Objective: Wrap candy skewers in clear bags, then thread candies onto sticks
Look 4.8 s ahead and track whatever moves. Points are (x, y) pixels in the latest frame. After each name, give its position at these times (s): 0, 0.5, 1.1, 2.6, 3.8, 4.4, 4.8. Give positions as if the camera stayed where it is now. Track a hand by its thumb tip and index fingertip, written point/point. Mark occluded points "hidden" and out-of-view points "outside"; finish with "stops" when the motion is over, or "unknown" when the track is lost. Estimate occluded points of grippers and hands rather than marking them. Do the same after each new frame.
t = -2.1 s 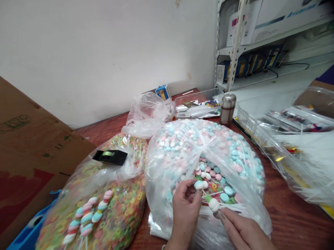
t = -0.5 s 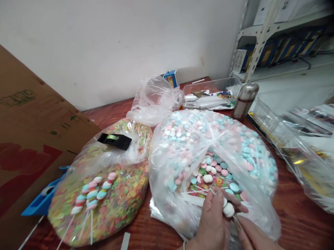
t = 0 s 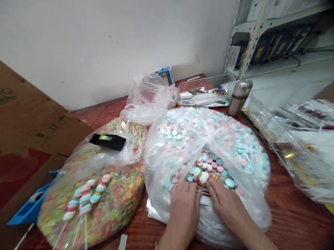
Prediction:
marshmallow and gummy skewer: (201, 176) (220, 187) (220, 190) (230, 189) (213, 190) (212, 192) (207, 155)
blue and white marshmallow: (197, 172) (216, 180) (216, 184) (226, 182) (208, 184) (210, 188) (205, 151)
left hand: (198, 193)/(201, 188) (197, 197)/(201, 201) (205, 185)/(206, 186) (206, 183)/(208, 185) (204, 175)/(209, 173) (204, 178)/(214, 183) (200, 167)/(205, 167)
right hand: (212, 186)/(207, 187) (226, 202)/(220, 206) (229, 209)/(223, 213) (235, 205)/(225, 203) (227, 213)/(216, 200) unknown

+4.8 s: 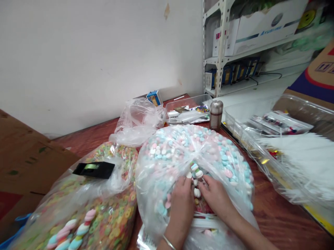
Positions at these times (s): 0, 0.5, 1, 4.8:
marshmallow and gummy skewer: (197, 172) (202, 175) (212, 182) (98, 242)
blue and white marshmallow: (195, 168) (200, 170) (209, 176) hidden
left hand: (191, 186)/(196, 185) (191, 183)/(196, 182) (201, 200)/(200, 186) (98, 212)/(92, 200)
right hand: (200, 183)/(196, 183) (202, 186)/(201, 185) (210, 199)/(207, 194) (194, 223)/(185, 219)

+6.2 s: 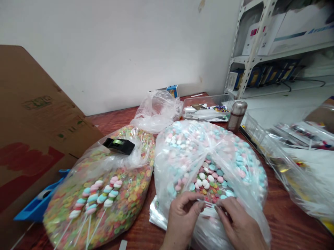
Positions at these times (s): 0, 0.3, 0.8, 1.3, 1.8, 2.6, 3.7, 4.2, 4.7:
white candy skewer stick: (209, 203) (209, 202) (237, 180) (227, 189) (215, 191) (215, 197) (224, 189) (235, 191) (235, 197)
white marshmallow: hidden hidden hidden hidden (203, 175) (207, 183) (222, 188) (234, 190) (234, 196)
left hand: (204, 203)/(204, 200) (195, 200)/(197, 198) (204, 197)/(212, 186) (206, 181)/(208, 175) (207, 177)/(202, 171) (208, 188)/(209, 181) (211, 185)/(215, 185) (208, 183)/(212, 184) (207, 182)/(209, 182)
right hand: (219, 209)/(216, 211) (219, 208)/(217, 203) (236, 183)/(231, 183) (234, 202)/(225, 184) (230, 214)/(218, 196) (220, 206)/(208, 202) (238, 200)/(230, 201) (243, 201)/(240, 209) (244, 206)/(237, 208)

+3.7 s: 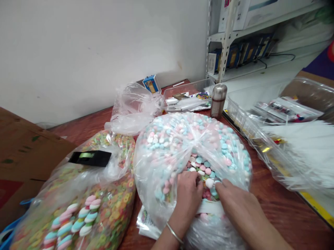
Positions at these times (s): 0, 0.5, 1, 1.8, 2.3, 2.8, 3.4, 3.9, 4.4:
white candy skewer stick: (211, 183) (222, 186) (223, 190) (217, 196) (215, 196) (215, 196) (214, 193) (213, 194) (209, 195)
white marshmallow: (210, 183) (221, 185) (222, 190) (216, 196) (215, 196) (215, 196) (214, 193) (213, 194) (209, 194)
left hand: (199, 183)/(202, 182) (195, 181)/(200, 181) (194, 181)/(196, 180) (188, 182)/(193, 179) (189, 184)/(192, 186) (187, 181)/(191, 183) (192, 176)/(192, 177) (200, 183)/(196, 184) (204, 189)/(204, 189)
right hand: (226, 193)/(219, 195) (230, 196)/(228, 205) (231, 200)/(225, 201) (227, 206)/(222, 208) (225, 205)/(220, 208) (226, 206)/(220, 209) (223, 203)/(220, 207) (222, 203)/(219, 210) (220, 208)/(211, 206)

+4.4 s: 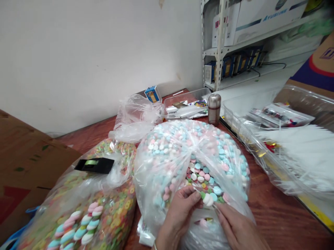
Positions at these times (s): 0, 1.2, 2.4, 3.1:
white candy skewer stick: (208, 200) (195, 166) (203, 187) (201, 197)
white marshmallow: (208, 200) (196, 166) (204, 189) (202, 198)
left hand: (201, 193)/(202, 194) (190, 179)/(190, 175) (190, 181)/(186, 177) (192, 184)/(190, 178)
right hand: (218, 214)/(211, 212) (199, 173)/(196, 174) (207, 201)/(205, 207) (206, 206)/(202, 216)

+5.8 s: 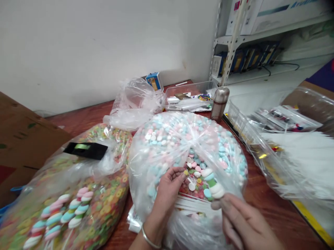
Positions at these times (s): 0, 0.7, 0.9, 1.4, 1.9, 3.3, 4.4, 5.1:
white candy skewer stick: (214, 187) (209, 186) (210, 186) (204, 192) (208, 191) (205, 195) (205, 194) (203, 193)
white marshmallow: (217, 191) (210, 188) (211, 188) (206, 195) (210, 194) (206, 198) (207, 198) (204, 195)
blue and white marshmallow: (208, 174) (204, 178) (205, 177) (197, 184) (202, 181) (202, 186) (199, 185) (196, 185)
left hand: (187, 174)/(185, 172) (184, 179)/(187, 179) (186, 178)/(187, 177) (185, 177)/(185, 176) (182, 179)/(184, 178) (192, 189)/(200, 183) (197, 176)/(194, 179) (194, 178)/(199, 177)
right hand: (216, 204)/(213, 220) (211, 195)/(212, 210) (214, 196)/(211, 210) (208, 204)/(208, 218) (216, 201)/(205, 210) (208, 204)/(202, 212) (210, 207)/(207, 218) (212, 210)/(207, 216)

